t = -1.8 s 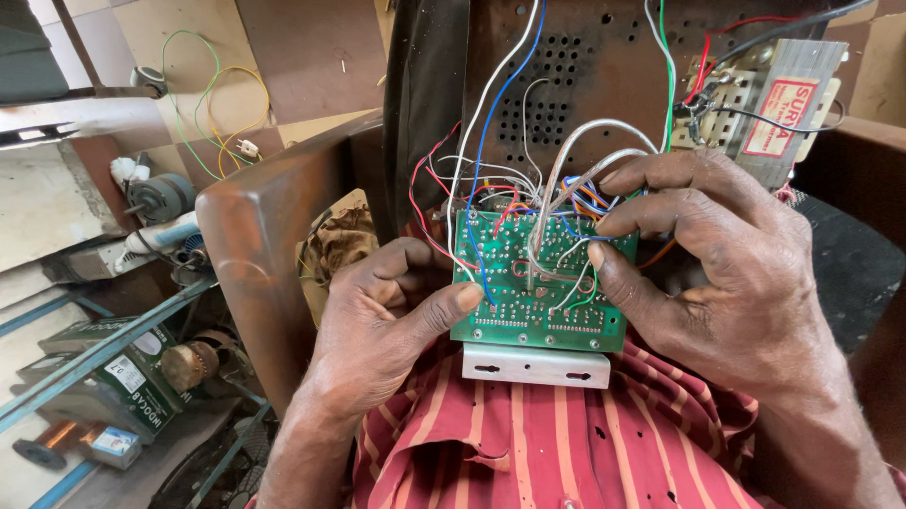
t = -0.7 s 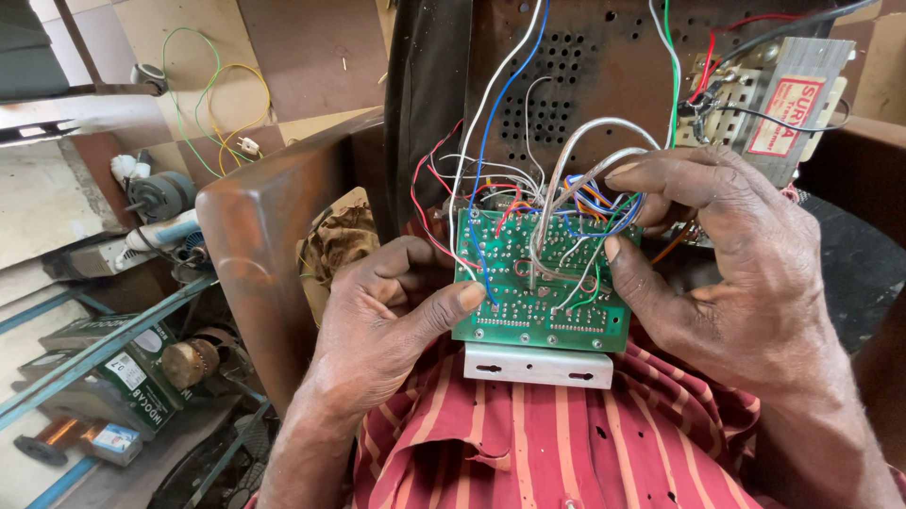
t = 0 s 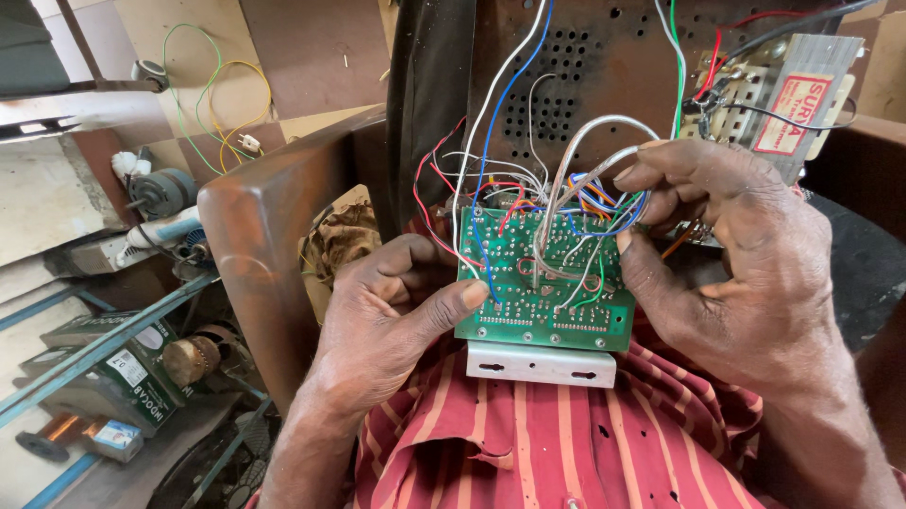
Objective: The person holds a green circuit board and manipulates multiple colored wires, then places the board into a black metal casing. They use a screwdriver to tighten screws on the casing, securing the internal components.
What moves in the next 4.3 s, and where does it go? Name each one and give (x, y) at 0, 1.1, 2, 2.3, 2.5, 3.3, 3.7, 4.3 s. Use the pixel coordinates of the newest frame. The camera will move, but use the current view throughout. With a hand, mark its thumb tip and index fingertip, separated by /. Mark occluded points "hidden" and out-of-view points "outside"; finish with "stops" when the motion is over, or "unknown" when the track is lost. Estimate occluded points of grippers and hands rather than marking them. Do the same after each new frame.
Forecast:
green circuit board with metal bracket: (546, 281) (572, 313) (506, 333) (474, 378) (420, 424) (447, 413) (352, 402) (307, 439)
long red and black twisted wire pair: (416, 185) (416, 185) (416, 185) (416, 185) (416, 185) (416, 185) outside outside
left hand: (475, 292)/(470, 272) (505, 319)/(501, 297) (439, 341)/(438, 322) (390, 402)/(393, 375) (321, 454)/(327, 420) (236, 429)/(259, 407) (32, 375)/(48, 362) outside
right hand: (623, 229)/(653, 156) (649, 267)/(683, 196) (603, 345)/(608, 341) (546, 407)/(551, 393) (484, 475)/(477, 424) (488, 492)/(469, 440) (367, 479)/(372, 427) outside/(326, 453)

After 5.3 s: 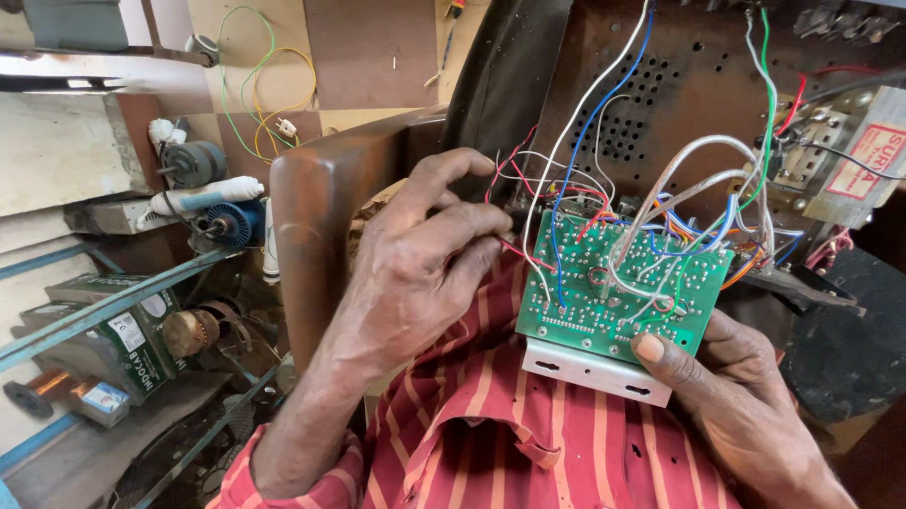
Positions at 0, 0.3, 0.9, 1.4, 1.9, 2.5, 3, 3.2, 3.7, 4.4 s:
green circuit board with metal bracket: (621, 296) (623, 288) (650, 286) (649, 290) (643, 291) (683, 240) (644, 263) (650, 258) (653, 272) (662, 255)
short red and black twisted wire pair: (592, 194) (592, 194) (592, 194) (592, 194) (591, 209) (594, 206) (615, 185) (633, 186) (678, 229) (625, 141)
long red and black twisted wire pair: (491, 191) (468, 202) (441, 282) (483, 124) stops
left hand: (500, 241)/(504, 213) (493, 276)/(474, 271) (437, 289)/(435, 265) (564, 240)/(567, 213) (575, 242)/(603, 211) (614, 217)/(608, 186) (632, 221)/(617, 183) (637, 242)/(624, 189) (626, 253)/(626, 220) (617, 232)/(620, 214)
right hand: (650, 341)/(623, 312) (656, 330)/(627, 296) (684, 333)/(658, 300) (676, 344)/(656, 315) (666, 342)/(648, 318) (703, 357)/(753, 298) (650, 168)/(643, 160) (657, 168)/(659, 101) (723, 261)/(791, 201) (671, 200)/(696, 137)

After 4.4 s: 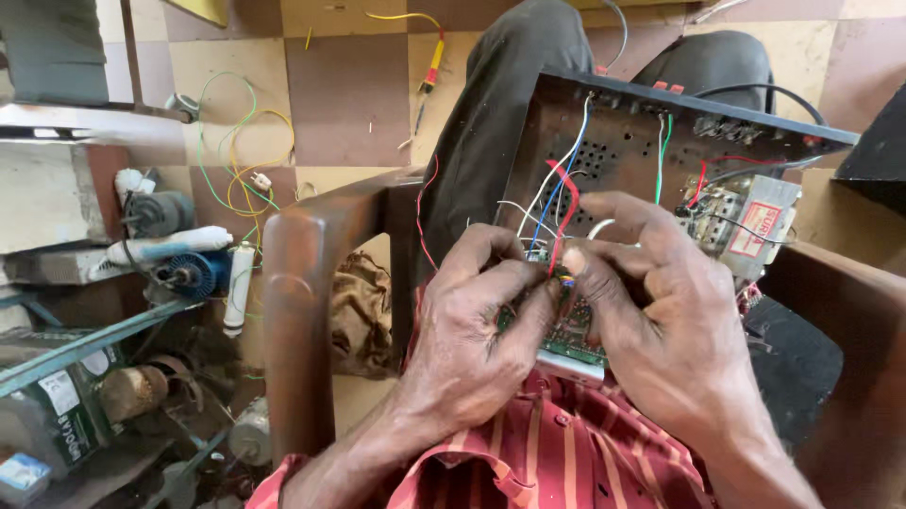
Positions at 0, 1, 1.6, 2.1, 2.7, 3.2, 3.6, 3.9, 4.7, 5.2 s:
short red and black twisted wire pair: (566, 212) (543, 262) (616, 224) (554, 218) (559, 268) (581, 315) (538, 206) (575, 276) (572, 240) (579, 255)
left hand: (539, 304)/(542, 288) (550, 294)/(559, 275) (564, 283)/(570, 264) (544, 260)/(523, 238) (544, 263)/(555, 241) (566, 281)/(574, 264) (544, 253)/(535, 231) (579, 294)/(586, 266) (567, 278)/(572, 266) (575, 270)/(587, 243)
right hand: (584, 277)/(602, 226) (546, 285)/(597, 175) (585, 279)/(579, 250) (589, 262)/(632, 152) (581, 273)/(596, 179) (566, 256)/(579, 200) (601, 251)/(589, 200) (604, 258)/(592, 217) (589, 258)/(605, 190) (607, 247)/(605, 218)

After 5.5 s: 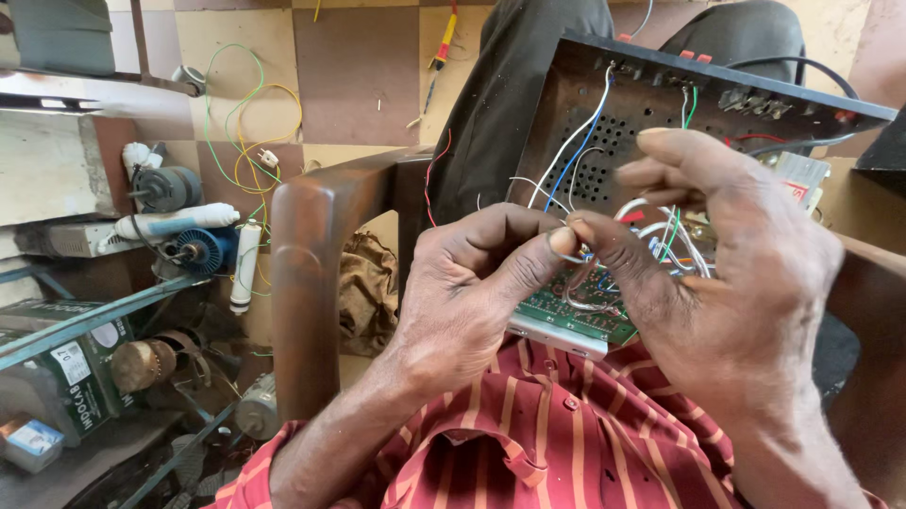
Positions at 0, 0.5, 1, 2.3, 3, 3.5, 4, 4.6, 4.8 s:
short red and black twisted wire pair: (573, 226) (564, 251) (559, 236) (585, 246) (559, 239) (590, 244) (590, 235) (585, 220) (598, 239)
left hand: (559, 244)/(576, 243) (555, 232)/(567, 214) (570, 264)/(585, 246) (572, 256)/(589, 224) (578, 257)/(589, 254) (583, 258)/(585, 243) (576, 250)/(581, 230) (563, 234)/(570, 218) (570, 244)/(576, 227)
right hand: (586, 223)/(643, 150) (590, 239)/(629, 174) (599, 252)/(618, 150) (601, 236)/(634, 184) (578, 253)/(593, 215) (596, 211)/(622, 158) (616, 247)/(615, 240) (614, 242)/(620, 216) (611, 225)/(605, 240)

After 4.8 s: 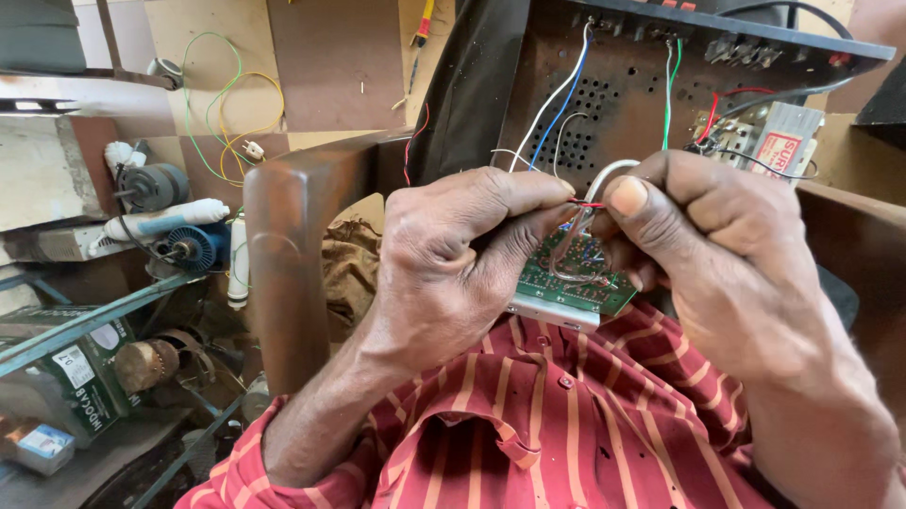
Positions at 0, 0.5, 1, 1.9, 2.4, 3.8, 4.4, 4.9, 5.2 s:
short red and black twisted wire pair: (587, 205) (523, 148) stops
left hand: (556, 211)/(561, 192) (447, 188)/(424, 135) (489, 271)/(485, 248) (490, 279)/(486, 267) (492, 277)/(488, 268) (488, 272)/(484, 259) (491, 269)/(487, 257) stops
right hand: (599, 189)/(594, 206) (729, 283)/(710, 275) (608, 318)/(610, 305) (627, 319)/(624, 301) (634, 319)/(628, 293) (642, 311)/(627, 294) (643, 313)/(633, 291) (656, 313)/(635, 285) (662, 311)/(635, 285)

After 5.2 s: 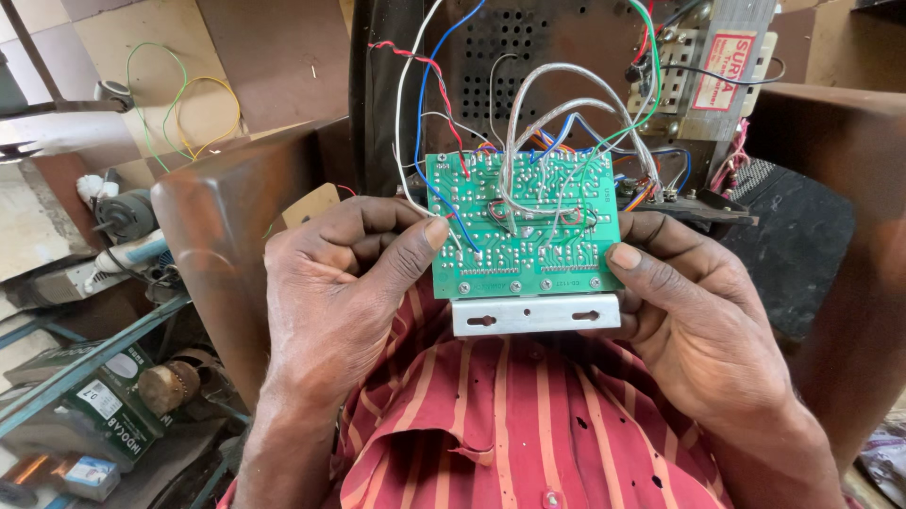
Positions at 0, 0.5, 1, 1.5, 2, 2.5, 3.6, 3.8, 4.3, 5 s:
green circuit board with metal bracket: (524, 228) (519, 226) (523, 230) (528, 235) (546, 233) (548, 231) (543, 218) (543, 218) (544, 218) (556, 223)
left hand: (434, 231)/(431, 221) (424, 227)/(414, 209) (516, 251)/(536, 203) (521, 255)/(538, 210) (602, 221)/(583, 187) (607, 213)/(602, 181) (449, 138)/(446, 133) (453, 137)/(449, 141) (455, 145)/(444, 124) (558, 181)/(561, 134)
right hand: (633, 253)/(601, 229) (624, 255)/(597, 233) (617, 259)/(600, 237) (610, 266)/(597, 247) (610, 268)/(592, 247) (615, 268)/(596, 249) (640, 257)/(621, 234) stops

